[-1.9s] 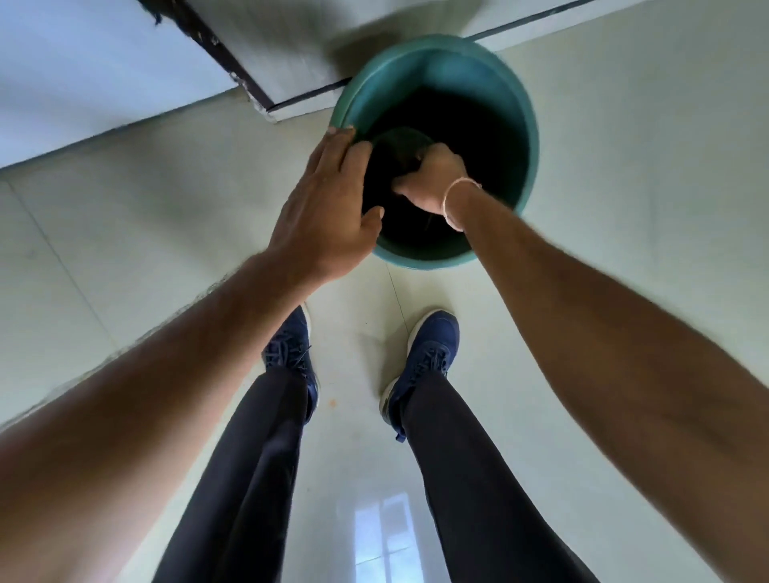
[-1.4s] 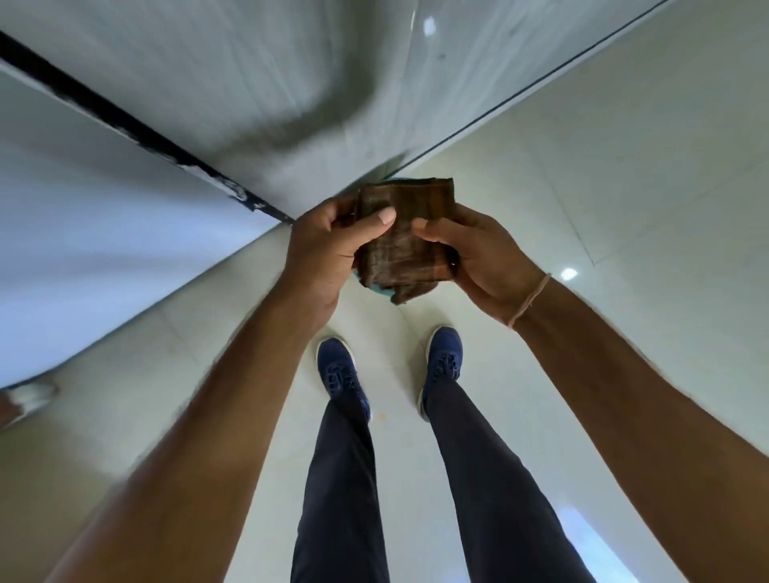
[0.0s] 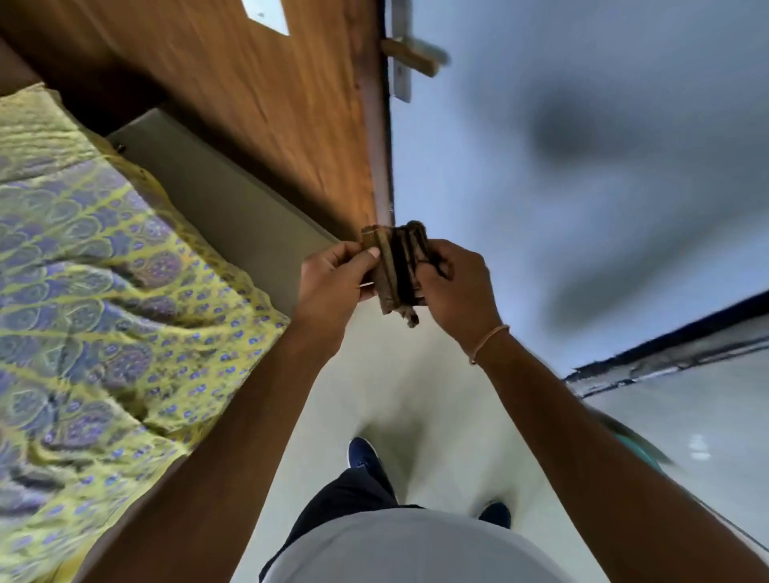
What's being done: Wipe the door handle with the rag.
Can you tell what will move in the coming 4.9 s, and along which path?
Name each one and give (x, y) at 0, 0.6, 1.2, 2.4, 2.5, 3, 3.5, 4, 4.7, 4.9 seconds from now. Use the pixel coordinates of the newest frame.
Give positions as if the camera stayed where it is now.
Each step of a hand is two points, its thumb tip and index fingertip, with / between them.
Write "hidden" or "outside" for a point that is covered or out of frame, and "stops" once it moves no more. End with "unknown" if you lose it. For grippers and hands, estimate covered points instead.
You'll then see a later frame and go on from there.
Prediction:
brown folded rag: (396, 267) (327, 154) (347, 85) (377, 10) (374, 17) (397, 44) (396, 38) (399, 38) (428, 67) (399, 43)
left hand: (374, 256)/(383, 261) (303, 148)/(299, 157) (350, 65)/(344, 71) (358, 1)/outside outside (354, 6)/outside (356, 14)/outside stops
right hand: (424, 264)/(412, 262) (340, 147)/(335, 154) (325, 115)/(353, 70) (381, 19)/outside (386, 21)/outside (389, 52)/(398, 25) (385, 51)/(394, 22) (387, 48)/(396, 20) (421, 86)/(434, 50) (384, 51)/(395, 23)

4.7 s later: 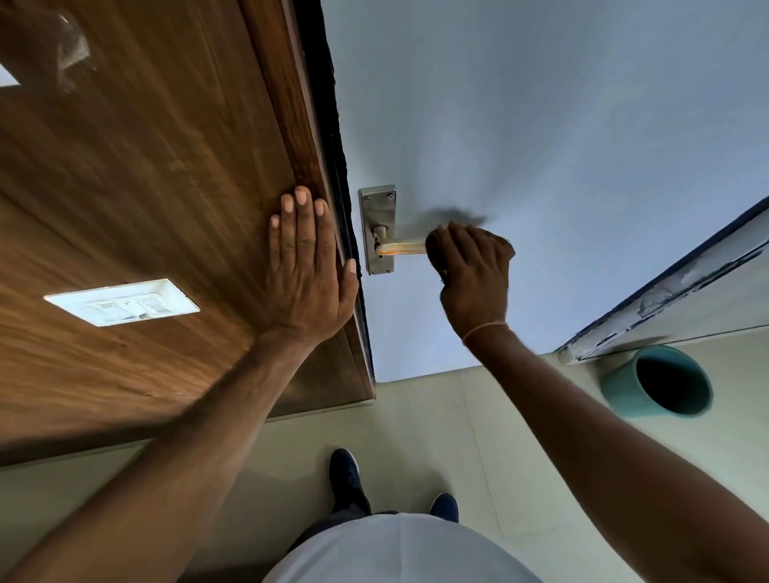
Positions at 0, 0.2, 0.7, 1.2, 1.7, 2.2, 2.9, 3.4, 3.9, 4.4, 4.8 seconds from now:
brown folded rag: (457, 246) (416, 245) (427, 246) (451, 250) (410, 242) (401, 245) (380, 242) (398, 242) (399, 233) (398, 235) (407, 236)
left hand: (345, 254)/(310, 202) (345, 255)/(309, 203) (346, 256)/(311, 203) (343, 257)/(309, 203) (342, 259)/(312, 206) (337, 261)/(310, 205) (335, 259)/(308, 205) stops
right hand: (461, 267)/(452, 228) (402, 262)/(390, 228) (423, 270)/(411, 231) (452, 272)/(461, 233) (394, 262)/(380, 230) (415, 262)/(395, 229) (385, 245)/(382, 229) (409, 251)/(397, 232) (368, 264)/(359, 248) (387, 273)/(368, 260) (406, 265)/(389, 265)

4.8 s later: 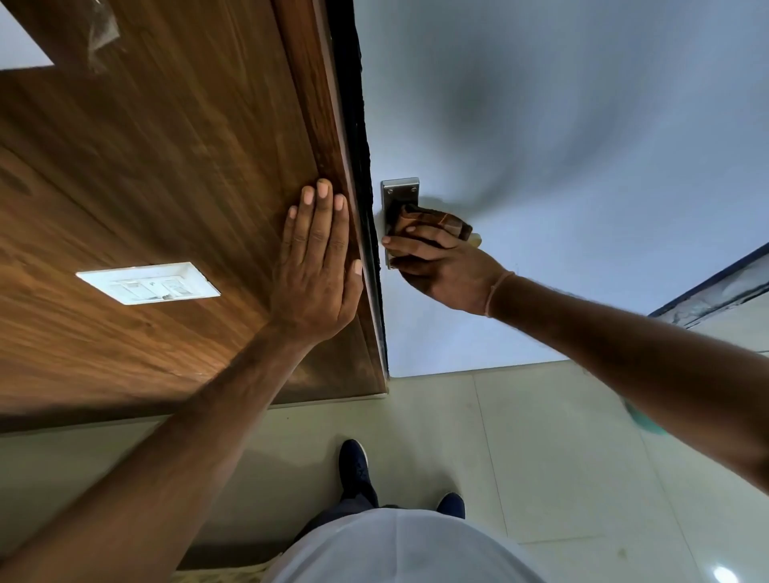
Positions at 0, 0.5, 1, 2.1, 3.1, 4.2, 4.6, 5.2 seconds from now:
brown folded rag: (429, 231) (453, 232) (468, 233) (470, 236) (419, 264) (435, 238) (452, 235) (460, 232)
right hand: (425, 260)/(408, 260) (440, 271)/(422, 247) (455, 270)/(442, 252) (447, 266)/(438, 246) (451, 279)/(462, 263) (423, 268)/(438, 231) (448, 251)/(457, 221) (479, 238)/(477, 214)

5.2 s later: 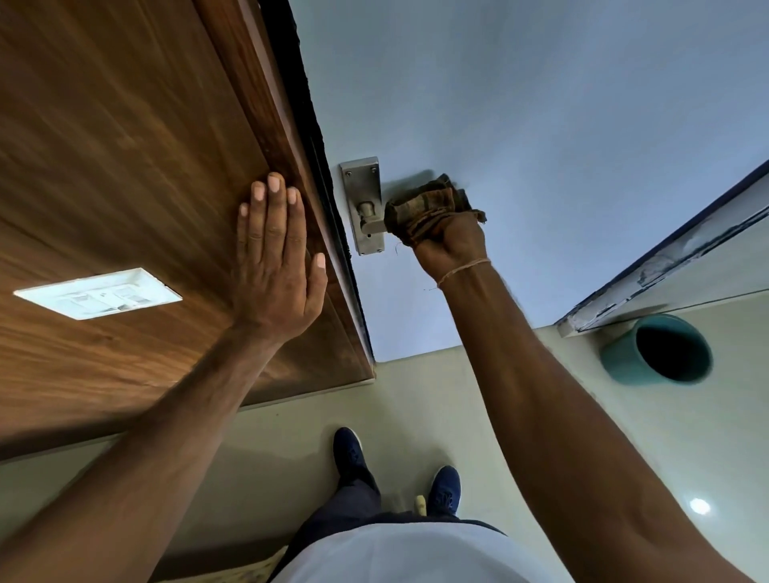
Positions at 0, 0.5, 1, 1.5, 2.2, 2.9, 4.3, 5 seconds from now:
brown folded rag: (427, 210) (408, 210) (363, 228) (386, 224) (401, 221) (371, 213) (354, 252) (397, 238)
right hand: (446, 215)/(442, 189) (417, 231)/(419, 210) (385, 241)/(363, 206) (387, 212)/(394, 223) (414, 229)/(414, 208) (372, 256)/(363, 222) (351, 250)/(354, 248) (403, 226)/(398, 223)

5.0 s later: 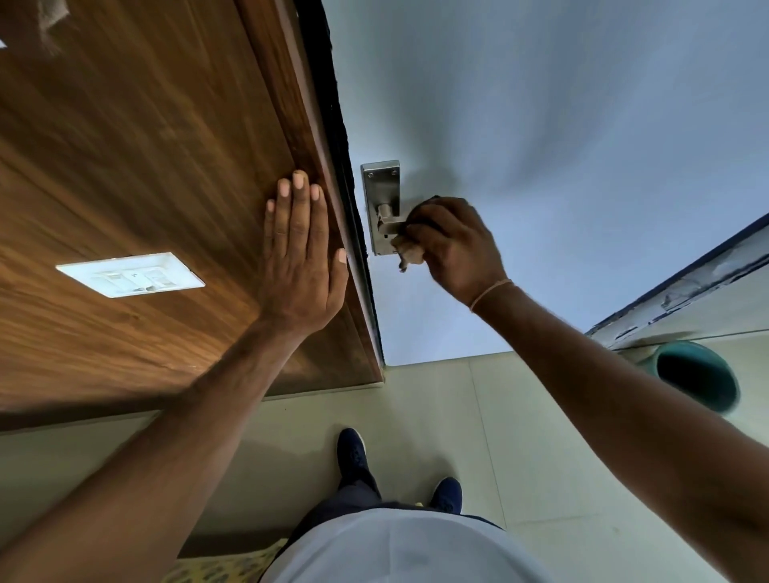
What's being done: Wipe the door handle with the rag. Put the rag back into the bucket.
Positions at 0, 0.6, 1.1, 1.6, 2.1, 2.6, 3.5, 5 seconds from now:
brown folded rag: (412, 240) (442, 247) (457, 253) (522, 271) (675, 367) outside outside hidden
left hand: (335, 242)/(305, 188) (338, 242)/(304, 189) (385, 270)/(364, 216) (494, 252)/(489, 240) (691, 321)/(669, 319) outside outside (672, 380)/(669, 361)
right hand: (419, 229)/(415, 226) (443, 251)/(451, 241) (486, 242)/(460, 227) (540, 267)/(512, 246) (701, 387)/(693, 374) outside outside (661, 392)/(660, 388)

